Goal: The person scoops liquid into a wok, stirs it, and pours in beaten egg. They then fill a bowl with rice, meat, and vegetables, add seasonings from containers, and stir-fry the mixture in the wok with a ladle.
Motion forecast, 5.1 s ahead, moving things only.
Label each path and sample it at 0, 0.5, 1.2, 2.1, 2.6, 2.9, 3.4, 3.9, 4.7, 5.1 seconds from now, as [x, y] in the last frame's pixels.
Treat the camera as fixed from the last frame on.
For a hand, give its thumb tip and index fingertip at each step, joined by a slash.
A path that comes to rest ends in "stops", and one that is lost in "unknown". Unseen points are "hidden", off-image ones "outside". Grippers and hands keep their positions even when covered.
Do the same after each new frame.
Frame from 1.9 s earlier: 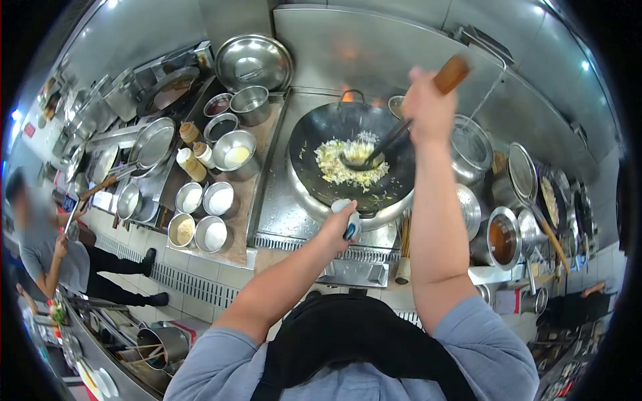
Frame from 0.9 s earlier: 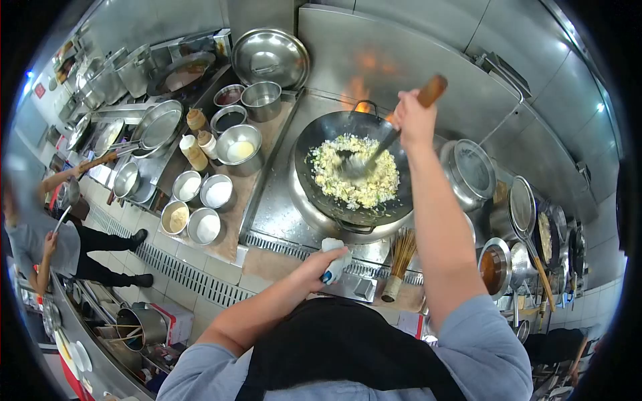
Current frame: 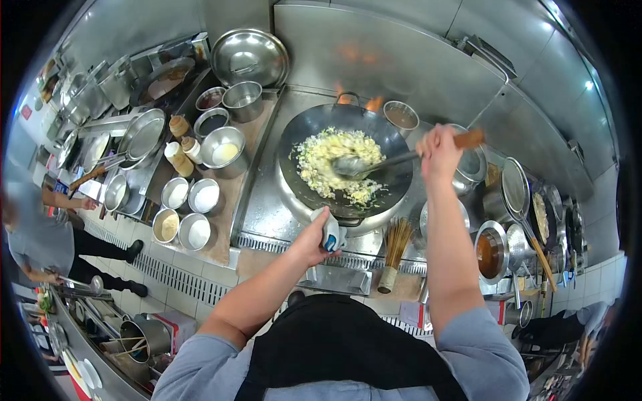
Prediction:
black wok: [345, 160] [345, 160] [345, 160] [337, 174] [334, 179] [336, 175] [333, 175] [334, 176] [338, 156] [337, 157]
steel ladle with wooden handle: [399, 158] [408, 132] [385, 135] [379, 171] [383, 149] [378, 166] [376, 140] [380, 137] [396, 192] [380, 186]
white and blue cloth: [330, 231] [330, 229] [330, 228] [324, 233] [316, 247] [324, 233] [320, 242] [317, 253] [331, 218] [331, 218]
left hand: [326, 205]/[339, 220] [335, 211]/[339, 221] [335, 209]/[337, 217] [328, 228]/[328, 230] [322, 240]/[322, 239] [327, 226]/[328, 230] [324, 232]/[327, 234] [323, 242]/[326, 241] [336, 207]/[335, 209] [335, 205]/[335, 210]
right hand: [445, 122]/[446, 136] [458, 99]/[456, 116] [424, 89]/[424, 101] [398, 97]/[409, 116] [393, 101]/[401, 116] [396, 91]/[403, 103] [387, 72]/[392, 83] [384, 97]/[390, 107] [418, 250]/[421, 220] [406, 234]/[409, 208]

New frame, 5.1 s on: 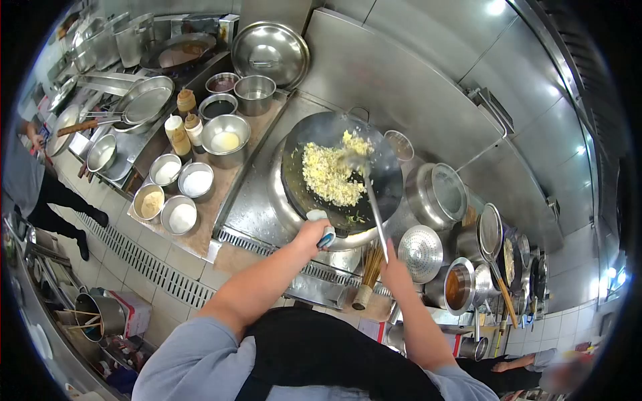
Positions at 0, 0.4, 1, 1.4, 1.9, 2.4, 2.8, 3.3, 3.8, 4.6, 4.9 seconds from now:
black wok: [342, 172] [343, 172] [345, 171] [345, 172] [345, 173] [347, 174] [343, 191] [329, 202] [332, 209] [344, 174] [343, 171]
steel ladle with wooden handle: [374, 209] [365, 200] [359, 223] [365, 209] [366, 221] [401, 246] [388, 235] [387, 242] [379, 261] [378, 227] [374, 221]
white and blue cloth: [323, 230] [322, 230] [318, 233] [314, 235] [322, 233] [324, 230] [305, 256] [283, 280] [283, 285] [318, 226] [309, 238]
left hand: [329, 218]/[329, 223] [329, 219]/[328, 221] [327, 217]/[325, 225] [319, 214]/[322, 225] [328, 217]/[330, 226] [331, 223]/[329, 224] [311, 250]/[311, 251] [294, 269]/[295, 267] [295, 269]/[296, 267] [324, 216]/[324, 220] [319, 219]/[318, 229]
right hand: [390, 257]/[397, 233] [375, 242]/[384, 222] [376, 258]/[372, 246] [374, 241]/[371, 230] [395, 273]/[397, 250] [422, 306]/[428, 284] [413, 292]/[416, 271] [405, 303]/[411, 284] [411, 302]/[416, 277] [373, 266]/[383, 253] [380, 270]/[379, 259]

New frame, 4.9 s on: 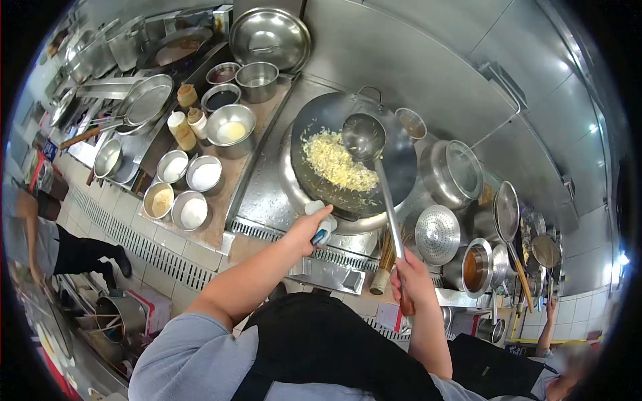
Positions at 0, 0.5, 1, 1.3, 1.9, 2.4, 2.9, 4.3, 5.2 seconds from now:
black wok: [353, 153] [355, 155] [355, 155] [355, 155] [357, 156] [359, 158] [355, 157] [349, 188] [358, 159]
steel ladle with wooden handle: [388, 204] [374, 186] [369, 213] [390, 221] [376, 205] [405, 217] [416, 184] [399, 229] [389, 220]
white and blue cloth: [322, 224] [327, 237] [323, 237] [326, 230] [332, 219] [338, 219] [336, 219] [302, 265] [330, 225]
left hand: [331, 204]/[331, 214] [332, 216]/[334, 229] [322, 211]/[330, 231] [326, 208]/[331, 221] [335, 197]/[339, 211] [342, 200]/[344, 210] [341, 201]/[343, 211] [314, 251]/[316, 251] [333, 204]/[341, 219]
right hand: [396, 255]/[395, 244] [381, 220]/[374, 218] [390, 248]/[381, 240] [405, 254]/[401, 257] [404, 257]/[409, 236] [413, 253]/[408, 246] [406, 223]/[407, 215] [420, 281]/[423, 263] [402, 269]/[411, 250]

